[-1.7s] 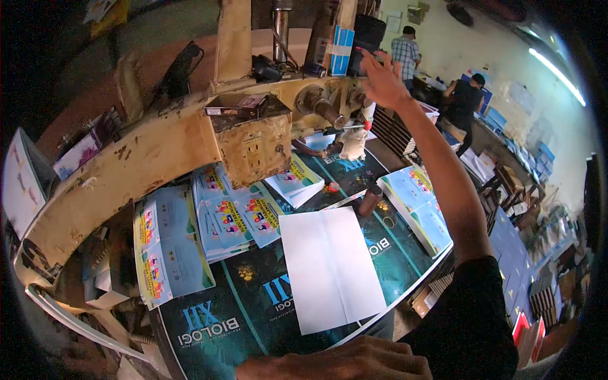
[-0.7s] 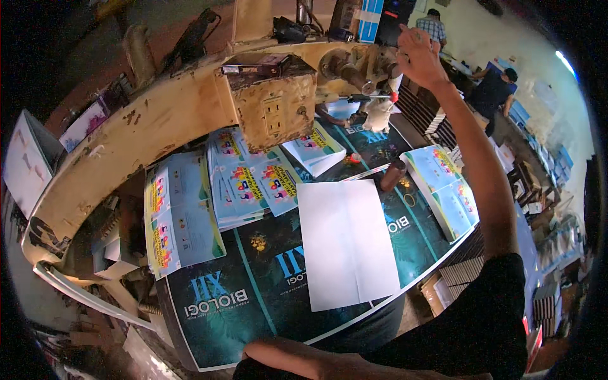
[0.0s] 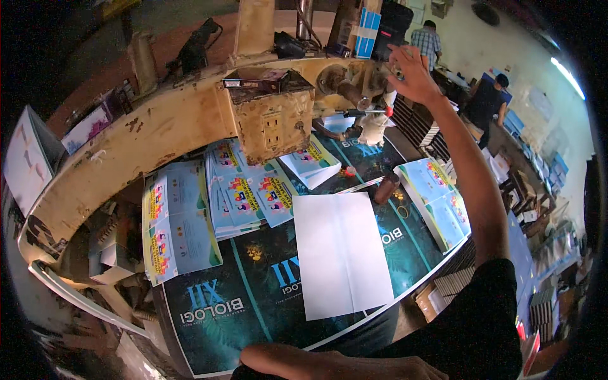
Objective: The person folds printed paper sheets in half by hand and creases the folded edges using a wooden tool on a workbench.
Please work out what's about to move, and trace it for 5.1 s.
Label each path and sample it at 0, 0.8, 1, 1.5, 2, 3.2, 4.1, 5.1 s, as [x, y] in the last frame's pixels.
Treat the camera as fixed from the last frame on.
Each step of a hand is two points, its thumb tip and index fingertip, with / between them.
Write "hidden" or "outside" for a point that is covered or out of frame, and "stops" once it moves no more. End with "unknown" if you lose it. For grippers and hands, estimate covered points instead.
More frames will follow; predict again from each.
white paper sheets: [342, 254] [342, 254] [342, 254] [342, 254] [342, 254] [342, 254] [334, 276] [335, 277]
left hand: outside outside outside outside outside [387, 337]/[392, 289] [345, 347]/[352, 312] [346, 340]/[354, 312]
right hand: [393, 75]/[391, 55] [419, 101]/[424, 86] [428, 148]/[432, 148] [431, 159]/[434, 159] [421, 217]/[437, 212] [428, 206]/[437, 205] [425, 207]/[431, 205] [424, 206]/[436, 205]

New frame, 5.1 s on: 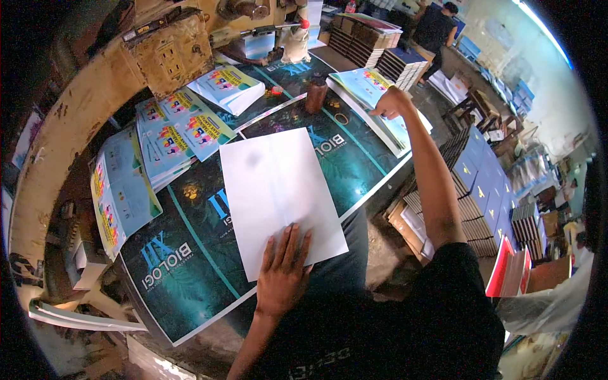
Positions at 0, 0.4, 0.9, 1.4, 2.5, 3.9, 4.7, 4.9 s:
white paper sheets: [281, 199] [269, 215] [246, 246] [232, 214] hidden hidden [238, 229] [230, 224]
blue and yellow printed cover sheet: [380, 103] [385, 82] [247, 141] [230, 231] [249, 234] [246, 238] [243, 247] [236, 241]
left hand: [310, 267]/[307, 233] [262, 289]/[276, 275] [175, 285]/[170, 268] [194, 279]/[177, 269] [157, 288]/[125, 274] [181, 295]/[169, 281] [193, 286]/[175, 278] [170, 294]/[147, 283]
right hand: [368, 115]/[383, 113] [411, 89]/[411, 86] [366, 187]/[359, 163] [302, 205]/[300, 177] [330, 165]/[347, 138] [310, 214]/[311, 197] [327, 211]/[329, 188] [315, 215]/[311, 196]

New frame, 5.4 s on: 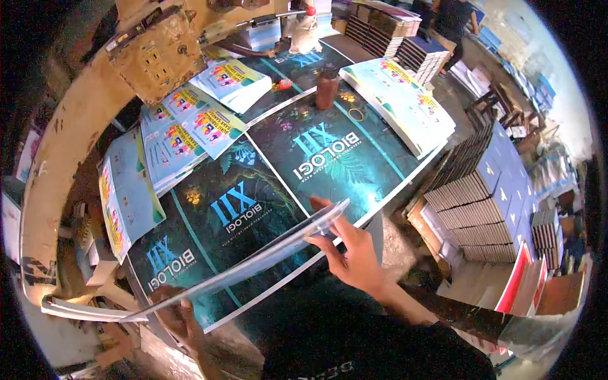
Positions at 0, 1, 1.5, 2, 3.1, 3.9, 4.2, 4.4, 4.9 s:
blue and yellow printed cover sheet: [242, 269] [252, 278] [243, 264] [259, 255] [264, 267] [254, 265] [257, 260] [255, 259] [259, 264]
left hand: [184, 301]/[167, 290] [201, 313]/[189, 309] [183, 312]/[176, 316] [207, 299]/[208, 306] [212, 310]/[211, 308] [205, 302]/[204, 311] [219, 321]/[197, 303] [241, 341]/[207, 301] [218, 328]/[213, 304]
right hand: [312, 242]/[320, 209] [332, 230]/[334, 217] [336, 220]/[339, 214] [329, 14]/[333, 15] outside [343, 251]/[314, 239] [346, 245]/[314, 234] [348, 244]/[315, 233] [344, 242]/[313, 230]

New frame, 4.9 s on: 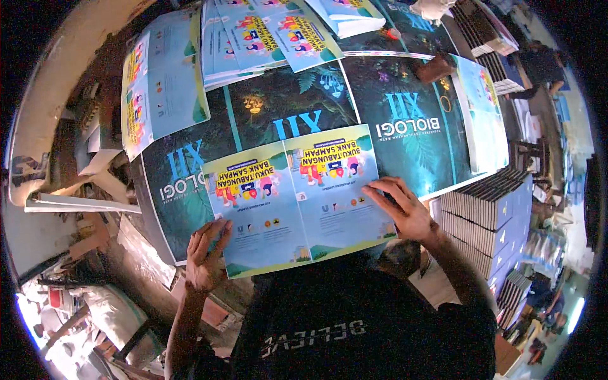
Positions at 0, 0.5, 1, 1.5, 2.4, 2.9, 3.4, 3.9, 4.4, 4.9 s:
blue and yellow printed cover sheet: [299, 200] [301, 200] [291, 174] [283, 168] [288, 168] [279, 171] [286, 164] [283, 160] [286, 167] [290, 164]
brown wooden creasing tool: [435, 69] [435, 69] [435, 69] [435, 69] [428, 63] [391, 161] [309, 203] [336, 183] [377, 185] [369, 182]
left hand: [226, 253]/[229, 227] [222, 236]/[224, 221] [236, 209]/[199, 181] [265, 185]/[237, 121] [302, 136]/[295, 102] [273, 135]/[251, 100] [298, 134]/[275, 100] [305, 138]/[290, 97] [324, 135]/[309, 99] [347, 138]/[341, 97]
right hand: [386, 211]/[368, 189] [378, 205]/[372, 185] [354, 180]/[369, 148] [353, 173]/[362, 140] [422, 50]/[429, 49] [430, 89]/[402, 142] [275, 186]/[312, 210] [316, 166]/[303, 143] [357, 158]/[344, 157] [356, 134]/[378, 183]

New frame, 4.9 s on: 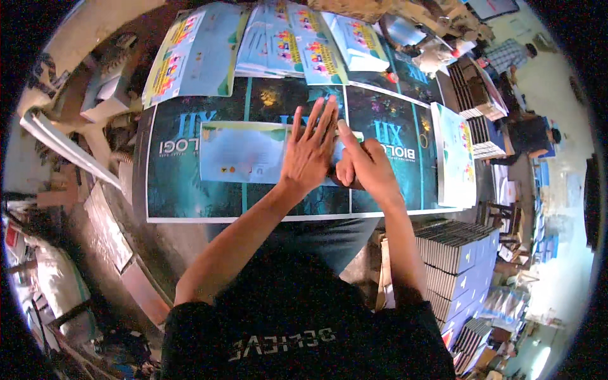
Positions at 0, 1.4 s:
brown wooden creasing tool: [346, 177] [332, 162]
left hand: [333, 143]/[337, 108] [351, 149]/[352, 115]
right hand: [345, 130]/[354, 176] [319, 120]/[306, 120]

